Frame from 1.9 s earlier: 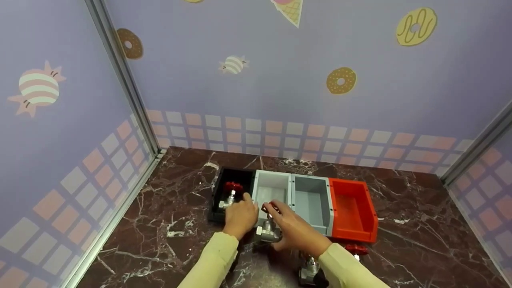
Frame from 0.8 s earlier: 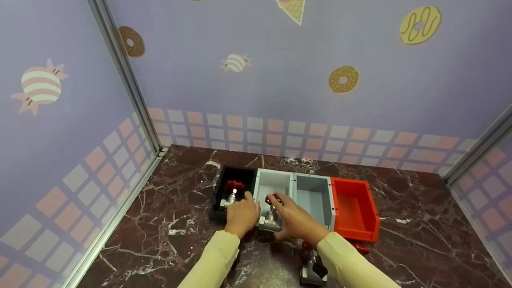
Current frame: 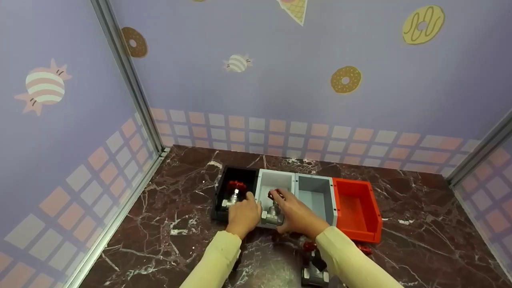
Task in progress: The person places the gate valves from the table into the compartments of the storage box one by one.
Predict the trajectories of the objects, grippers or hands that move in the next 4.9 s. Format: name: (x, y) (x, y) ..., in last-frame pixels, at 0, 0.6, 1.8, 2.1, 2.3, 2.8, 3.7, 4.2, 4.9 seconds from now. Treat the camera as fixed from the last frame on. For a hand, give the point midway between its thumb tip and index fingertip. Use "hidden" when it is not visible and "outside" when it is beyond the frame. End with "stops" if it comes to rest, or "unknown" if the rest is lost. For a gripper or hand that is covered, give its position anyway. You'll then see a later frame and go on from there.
right hand: (272, 206) (272, 203) (271, 197) (271, 197) (270, 196) (271, 195) (268, 197) stops

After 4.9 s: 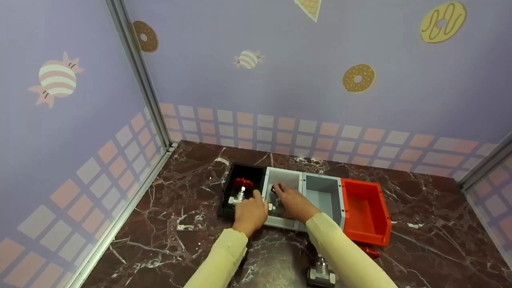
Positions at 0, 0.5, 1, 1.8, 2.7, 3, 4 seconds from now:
left hand: (260, 197) (260, 197) (260, 197) (260, 196) (271, 191) (275, 190) (290, 196)
right hand: (273, 195) (274, 195) (274, 196) (280, 196) (292, 200) (298, 203) (310, 212)

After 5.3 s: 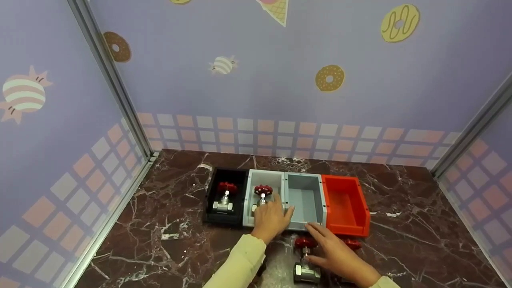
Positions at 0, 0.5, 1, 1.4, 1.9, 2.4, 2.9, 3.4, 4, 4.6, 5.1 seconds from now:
silver gate valve with red handwheel: (306, 261) (306, 261) (306, 261) (306, 261) (305, 261) (305, 260) (306, 259) (308, 256) (309, 248) (309, 238) (309, 229)
right hand: (302, 237) (303, 254) (301, 257) (301, 257) (299, 257) (299, 257) (300, 257) (303, 251) (305, 244) (305, 233) (305, 224)

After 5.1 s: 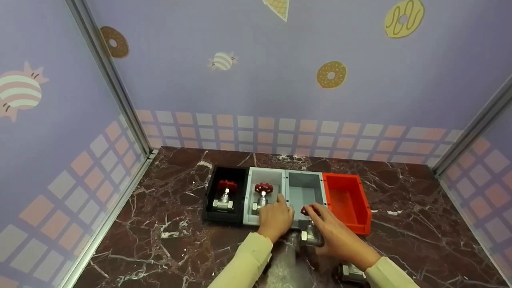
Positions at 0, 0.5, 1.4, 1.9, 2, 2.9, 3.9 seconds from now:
silver gate valve with red handwheel: (310, 227) (310, 222) (309, 212) (308, 210) (308, 209) (306, 203) (303, 198)
right hand: (306, 223) (307, 219) (305, 209) (304, 206) (304, 205) (302, 199) (300, 194)

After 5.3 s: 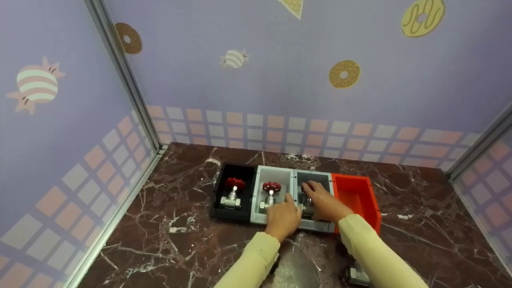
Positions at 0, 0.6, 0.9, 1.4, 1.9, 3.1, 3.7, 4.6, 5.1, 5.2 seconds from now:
left hand: (292, 201) (292, 201) (292, 201) (292, 201) (292, 201) (297, 193) (305, 195) (317, 200) (321, 204) (322, 204)
right hand: (304, 196) (304, 197) (302, 196) (302, 196) (305, 196) (316, 199) (325, 202) (336, 204) (341, 212) (341, 213)

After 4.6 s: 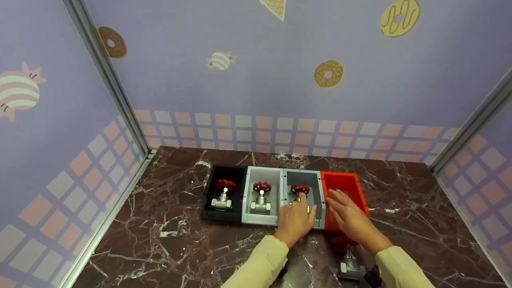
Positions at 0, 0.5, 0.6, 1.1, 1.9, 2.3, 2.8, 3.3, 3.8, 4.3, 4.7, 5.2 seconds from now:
silver gate valve with red handwheel: (350, 258) (350, 258) (350, 258) (350, 258) (350, 258) (350, 258) (350, 258) (350, 258) (349, 257) (349, 256) (350, 253) (352, 244)
left hand: (306, 198) (310, 201) (311, 202) (314, 200) (319, 204) (320, 205) stops
right hand: (325, 201) (330, 209) (330, 210) (332, 211) (338, 228) (339, 241) (345, 254) (348, 254) (352, 255) (352, 255) (353, 251) (355, 241)

